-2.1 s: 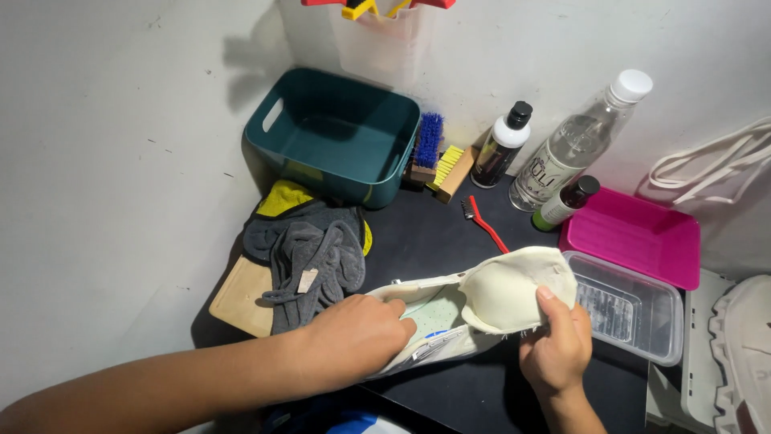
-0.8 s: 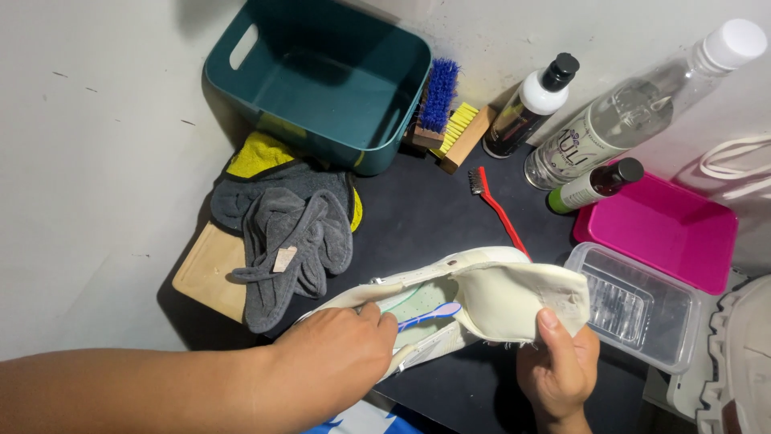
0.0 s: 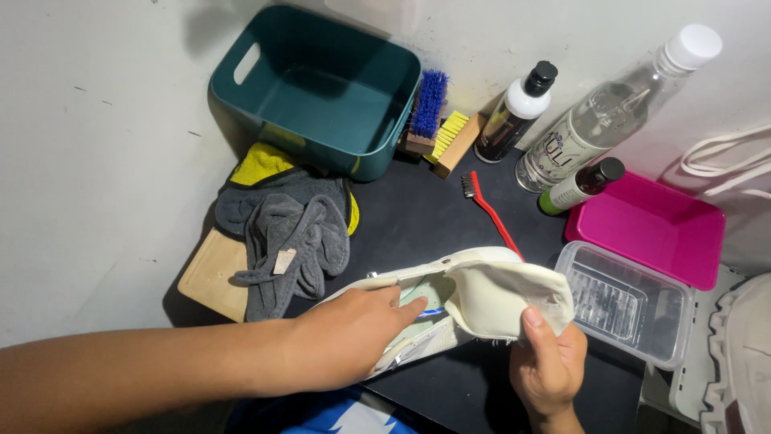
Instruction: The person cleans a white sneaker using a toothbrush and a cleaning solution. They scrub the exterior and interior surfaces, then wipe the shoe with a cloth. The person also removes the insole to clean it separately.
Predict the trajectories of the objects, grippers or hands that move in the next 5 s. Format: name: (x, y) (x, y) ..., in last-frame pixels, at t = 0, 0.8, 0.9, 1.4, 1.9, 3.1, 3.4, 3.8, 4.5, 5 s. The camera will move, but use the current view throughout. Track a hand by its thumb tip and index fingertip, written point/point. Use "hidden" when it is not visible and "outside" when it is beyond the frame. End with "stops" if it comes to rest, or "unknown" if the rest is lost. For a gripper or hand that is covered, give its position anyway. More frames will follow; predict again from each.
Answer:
blue and purple toothbrush: (429, 312) (437, 318) (434, 321) (437, 321) (432, 299) (412, 318) (408, 322) (404, 327) (395, 338) (395, 340)
left hand: (369, 336)/(420, 303) (402, 321)/(404, 315) (416, 323)/(407, 316) (403, 317)/(407, 318) (389, 313)/(393, 316) (371, 333)/(367, 345) (397, 324)/(400, 330) (400, 327)/(402, 333) (351, 353)/(351, 365) (351, 355)/(350, 369)
right hand: (533, 311)/(513, 285) (533, 318)/(502, 330) (532, 319)/(501, 332) (537, 315)/(502, 332) (532, 312)/(496, 314) (524, 308)/(492, 319) (524, 306)/(490, 330) (521, 305)/(489, 332) (516, 305)/(489, 314) (515, 303)/(486, 325)

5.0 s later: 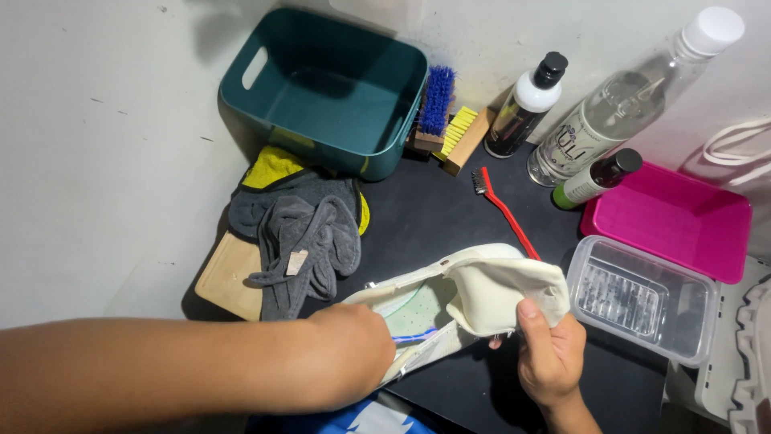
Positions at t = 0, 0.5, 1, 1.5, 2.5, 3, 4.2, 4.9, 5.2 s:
white sneaker without laces: (431, 311) (440, 316) (443, 317) (408, 329) (387, 344) (393, 328) (374, 319) (397, 322) (445, 325)
blue and purple toothbrush: (405, 339) (394, 347) (380, 358) (363, 371) stops
left hand: (362, 354)/(361, 367) (406, 312)/(413, 311) (410, 317)/(412, 323) (298, 294)/(327, 256) (391, 286)/(390, 296) (401, 264)/(399, 271) (293, 249)/(316, 229) (436, 270)/(424, 268) (423, 250)/(411, 253)
right hand: (525, 301)/(496, 323) (523, 304)/(495, 328) (525, 308)/(500, 336) (529, 305)/(502, 309) (479, 238)/(452, 247) (481, 243)/(454, 247) (430, 303)/(474, 266) (443, 425)/(434, 330) (521, 396)/(465, 308)

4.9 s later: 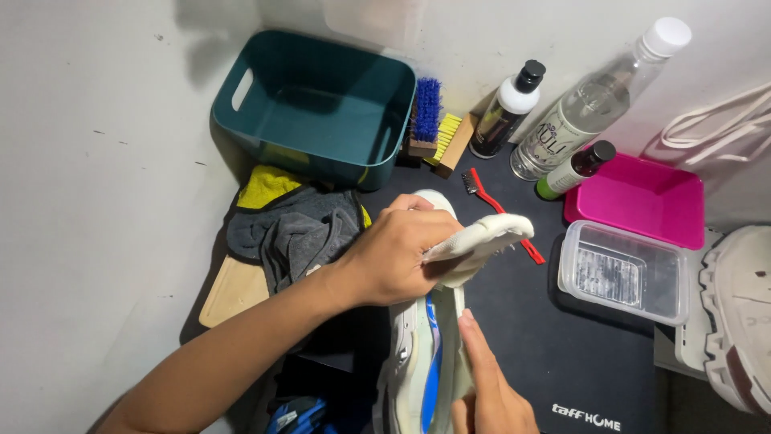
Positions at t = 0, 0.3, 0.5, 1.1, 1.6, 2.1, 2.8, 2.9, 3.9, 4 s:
white sneaker without laces: (431, 316) (477, 312) (477, 306) (451, 279) (438, 279) (444, 284) (449, 283) (444, 280) (459, 288) (461, 288)
blue and purple toothbrush: (432, 359) (432, 359) (432, 359) (456, 326) (469, 307) (497, 321) (482, 343) (473, 316) (471, 339) (474, 337)
left hand: (468, 262)/(454, 261) (451, 244)/(438, 249) (440, 234)/(437, 224) (424, 219)/(432, 193) (417, 220)/(424, 205) (419, 221)/(425, 198) (424, 220)/(430, 197) (424, 220)/(430, 197) (433, 228)/(437, 208) (434, 228)/(438, 208)
right hand: (484, 408)/(465, 319) (550, 370)/(492, 295) (539, 343)/(493, 290) (515, 365)/(506, 363) (506, 356)/(504, 357) (513, 384)/(507, 364) (538, 418)/(503, 351) (512, 376)/(495, 340) (532, 403)/(493, 340) (531, 403)/(499, 346)

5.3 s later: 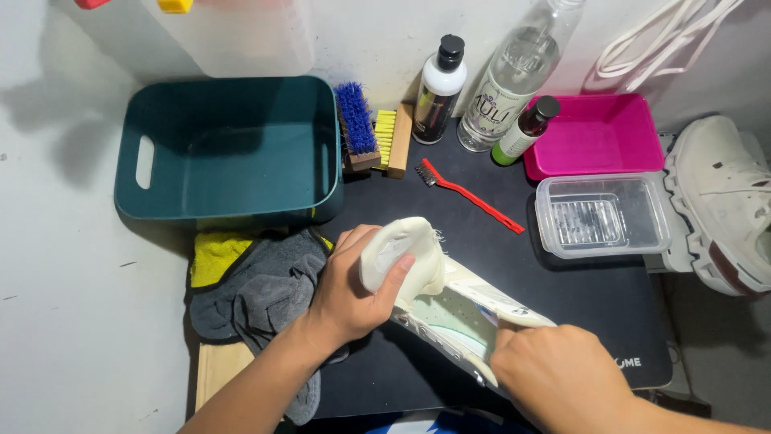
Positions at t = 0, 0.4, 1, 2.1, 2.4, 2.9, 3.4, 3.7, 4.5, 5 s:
white sneaker without laces: (451, 316) (451, 314) (493, 334) (498, 320) (496, 318) (503, 320) (496, 328) (494, 325) (487, 331) (486, 327)
blue and purple toothbrush: hidden hidden (633, 299) (610, 217) (681, 231) (675, 254) (692, 261) (693, 260) (493, 310) (506, 327)
left hand: (410, 261)/(405, 237) (410, 261)/(406, 237) (416, 267)/(411, 242) (428, 266)/(421, 239) (427, 265)/(421, 239) (427, 265)/(426, 240) (418, 272)/(414, 237) (418, 268)/(418, 241) (415, 275)/(410, 244) (413, 270)/(410, 240)
right hand: (544, 362)/(530, 359) (539, 352)/(527, 360) (688, 325)/(653, 302) (663, 237)/(630, 218) (724, 255)/(705, 230) (697, 282)/(690, 261) (703, 292)/(701, 266) (716, 295)/(711, 272) (568, 374)/(512, 320) (574, 387)/(523, 325)

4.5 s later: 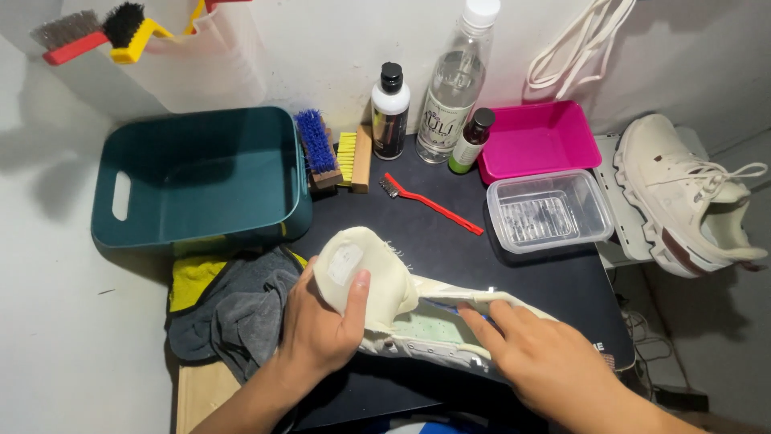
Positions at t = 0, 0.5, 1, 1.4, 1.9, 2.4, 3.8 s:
blue and purple toothbrush: (453, 309) (468, 324) (467, 318) (472, 315) (474, 309) (488, 321) (486, 341)
right hand: (526, 362)/(470, 316) (534, 374)/(483, 320) (531, 370)/(480, 318) (528, 359)/(476, 310) (517, 342)/(466, 302) (531, 360)/(485, 313) (518, 390)/(485, 329)

